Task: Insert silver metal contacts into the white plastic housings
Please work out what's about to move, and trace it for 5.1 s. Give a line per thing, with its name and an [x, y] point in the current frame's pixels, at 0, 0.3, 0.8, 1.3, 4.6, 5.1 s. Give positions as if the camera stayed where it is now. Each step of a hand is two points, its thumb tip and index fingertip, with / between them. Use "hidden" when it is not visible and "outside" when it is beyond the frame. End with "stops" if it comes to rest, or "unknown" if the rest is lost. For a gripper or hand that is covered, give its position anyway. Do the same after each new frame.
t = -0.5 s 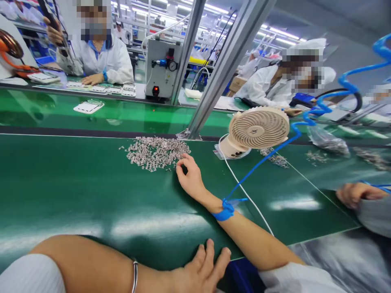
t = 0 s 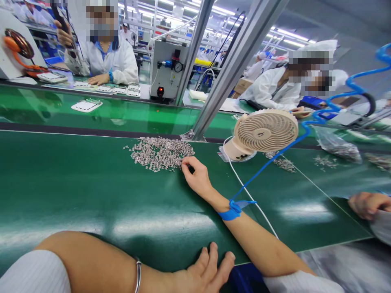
right hand: [184, 165]/[181, 168] [185, 163]/[182, 168] [183, 165]/[179, 168] [182, 165]/[178, 169] [120, 163]/[130, 145] [174, 193]/[168, 183]

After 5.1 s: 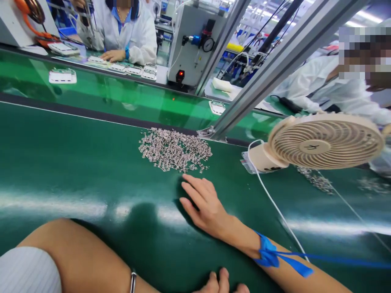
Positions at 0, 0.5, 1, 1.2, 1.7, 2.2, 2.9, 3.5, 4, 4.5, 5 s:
right hand: [183, 199]/[177, 186] [204, 174]/[200, 167] [205, 168]/[200, 159] [204, 166]/[198, 165] [210, 169]/[201, 168] [206, 168]/[202, 166] [205, 168]/[199, 170] [210, 171]/[199, 171] [215, 169]/[204, 166] [212, 171]/[203, 171] [206, 171]/[199, 172]

